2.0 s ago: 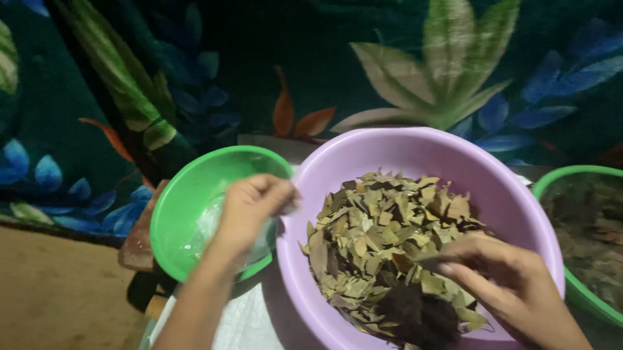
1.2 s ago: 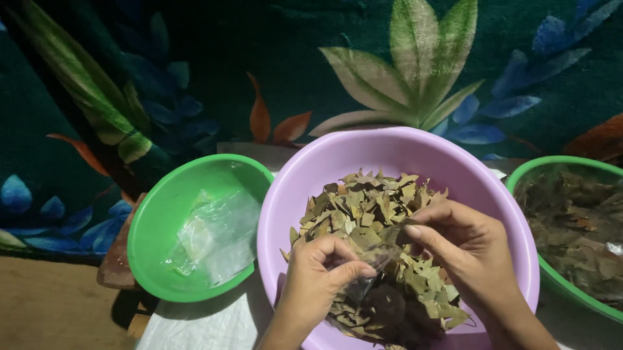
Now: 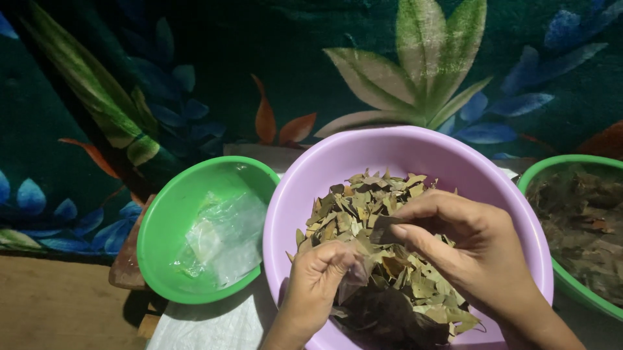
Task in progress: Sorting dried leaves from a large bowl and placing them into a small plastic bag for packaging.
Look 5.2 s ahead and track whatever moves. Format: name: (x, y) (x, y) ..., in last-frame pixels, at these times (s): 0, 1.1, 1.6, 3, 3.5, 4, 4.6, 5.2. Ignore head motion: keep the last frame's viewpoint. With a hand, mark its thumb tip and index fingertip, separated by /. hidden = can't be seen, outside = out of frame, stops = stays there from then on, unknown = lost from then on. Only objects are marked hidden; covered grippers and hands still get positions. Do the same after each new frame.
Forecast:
small clear plastic bag: (356, 267) (357, 276) (363, 276) (345, 269) (356, 253) (348, 240) (354, 249) (358, 257)
dark dried leaf piece: (387, 229) (388, 236) (376, 250) (357, 263) (357, 245) (346, 234) hidden hidden
small dried leaf piece: hidden hidden hidden hidden hidden hidden (408, 217) (380, 246)
left hand: (353, 253)/(362, 276) (356, 266)/(350, 263) (360, 264)/(355, 261) (365, 268)/(348, 249) (360, 261)/(348, 247) (332, 252)/(312, 224) (342, 256)/(336, 247) (349, 262)/(335, 243)
right hand: (395, 232)/(393, 221) (397, 238)/(397, 229) (385, 257)/(382, 249) (376, 282)/(366, 252) (393, 259)/(385, 184) (392, 230)/(380, 217) (409, 223)/(414, 220) (383, 247)/(383, 247)

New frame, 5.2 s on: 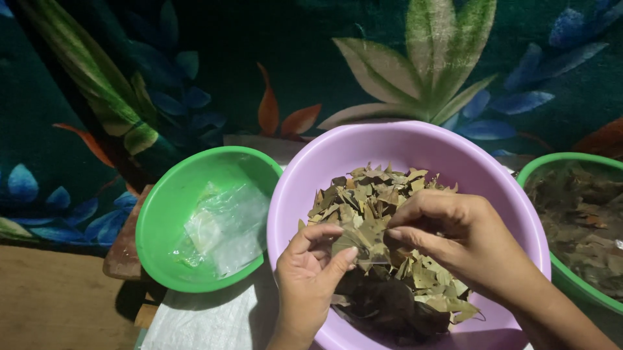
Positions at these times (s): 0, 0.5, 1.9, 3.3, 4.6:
small clear plastic bag: (364, 247) (361, 255) (368, 253) (368, 263) (350, 259)
small dried leaf piece: (387, 235) (370, 239) (374, 245) hidden hidden
left hand: (355, 252)/(342, 233) (362, 260)/(353, 230) (366, 265)/(350, 254) (360, 261)/(364, 257) (358, 256)/(355, 248)
right hand: (390, 236)/(390, 236) (377, 241)/(377, 239) (409, 245)/(396, 206) (389, 253)/(374, 215) (416, 266)/(418, 261)

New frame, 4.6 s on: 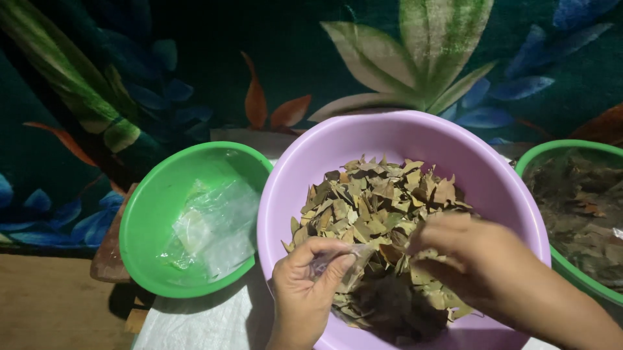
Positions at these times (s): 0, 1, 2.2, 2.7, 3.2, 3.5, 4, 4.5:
small clear plastic bag: (343, 261) (354, 265) (355, 289) (358, 266) (364, 277) (360, 291) (361, 290) (359, 286)
olive dried leaf pieces: hidden (363, 221) (373, 230) (380, 245) (391, 240) (389, 259) (390, 258) (395, 253)
left hand: (351, 257)/(348, 249) (370, 272)/(369, 236) (356, 271)/(371, 269) (374, 276)/(367, 249) (377, 281)/(352, 225) (382, 291)/(353, 220) (378, 288)/(348, 219) (363, 277)/(342, 211)
right hand: (411, 266)/(413, 260) (387, 237)/(373, 230) (395, 246)/(383, 198) (387, 251)/(383, 248) (402, 245)/(390, 232) (399, 266)/(399, 262) (405, 262)/(397, 258) (411, 270)/(402, 251)

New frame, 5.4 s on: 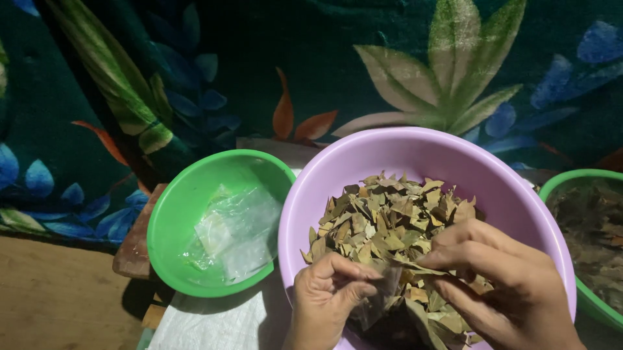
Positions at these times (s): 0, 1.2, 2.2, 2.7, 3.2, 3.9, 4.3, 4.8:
small clear plastic bag: (378, 290) (352, 275) (357, 278) (376, 263) (372, 270) (371, 275) (372, 275) (366, 283)
olive dried leaf pieces: (415, 265) (384, 257) (363, 266) (378, 261) (374, 266) (371, 272) (372, 271) (365, 283)
left hand: (375, 287)/(366, 278) (337, 250)/(348, 264) (338, 256)/(360, 253) (375, 273)/(370, 259) (377, 276)/(375, 260) (385, 283)/(383, 260) (383, 281)/(381, 259) (393, 289)/(371, 228)
right hand: (432, 281)/(425, 264) (398, 275)/(396, 259) (387, 274)/(390, 269) (406, 254)/(413, 273) (394, 266)/(395, 276) (384, 280)/(380, 275) (405, 263)/(386, 272) (370, 280)/(373, 276)

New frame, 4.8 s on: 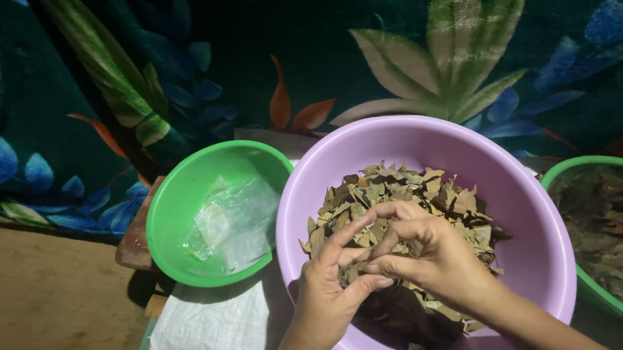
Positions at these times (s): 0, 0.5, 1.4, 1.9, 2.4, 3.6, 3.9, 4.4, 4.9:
small clear plastic bag: (364, 272) (363, 272) (611, 184) (620, 178) hidden hidden hidden hidden hidden
left hand: (390, 278)/(369, 218) (387, 276)/(355, 210) (386, 273)/(379, 235) (384, 266)/(378, 233) (383, 267)/(377, 235) (239, 224)/(230, 199) (231, 222)/(227, 207) (233, 215)/(228, 209) (220, 205)/(222, 211)
right hand: (368, 270)/(371, 266) (378, 271)/(364, 263) (590, 192)/(596, 209) outside (598, 180)/(610, 149) (463, 309)/(445, 252) (462, 287)/(450, 281) (479, 287)/(470, 261) (475, 284)/(475, 282)

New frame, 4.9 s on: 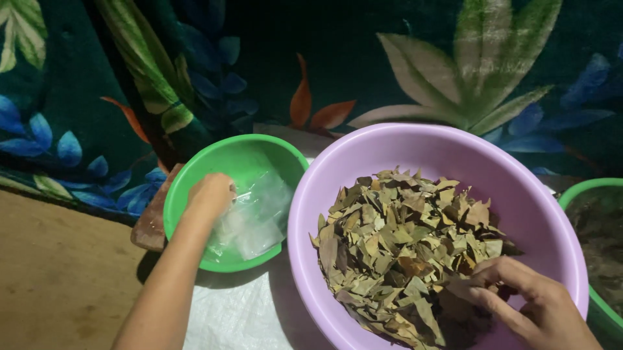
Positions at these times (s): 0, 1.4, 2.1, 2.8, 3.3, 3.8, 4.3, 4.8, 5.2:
small clear plastic bag: (232, 202) (383, 257) (404, 263) (416, 278) (380, 248) (378, 248) (379, 250) (390, 261) (370, 248)
brownish dried leaf pieces: (461, 289) (455, 277) (441, 273) (431, 274) (460, 267) (456, 269) (432, 308) (427, 288) (445, 267)
left hand: (231, 195)/(232, 201) (381, 264)/(380, 221) (421, 287)/(408, 235) (431, 292)/(417, 233) (395, 259)/(399, 252) (388, 254)/(397, 267) (395, 266)/(384, 271) (410, 284)/(400, 267) (384, 262)/(378, 254)
right hand: (477, 295)/(478, 293) (471, 271)/(458, 270) (456, 279)/(450, 266) (456, 284)/(434, 273) (463, 275)/(453, 263) (468, 285)/(460, 271) (445, 315)/(436, 308) (448, 298)/(439, 291) (455, 279)/(461, 281)

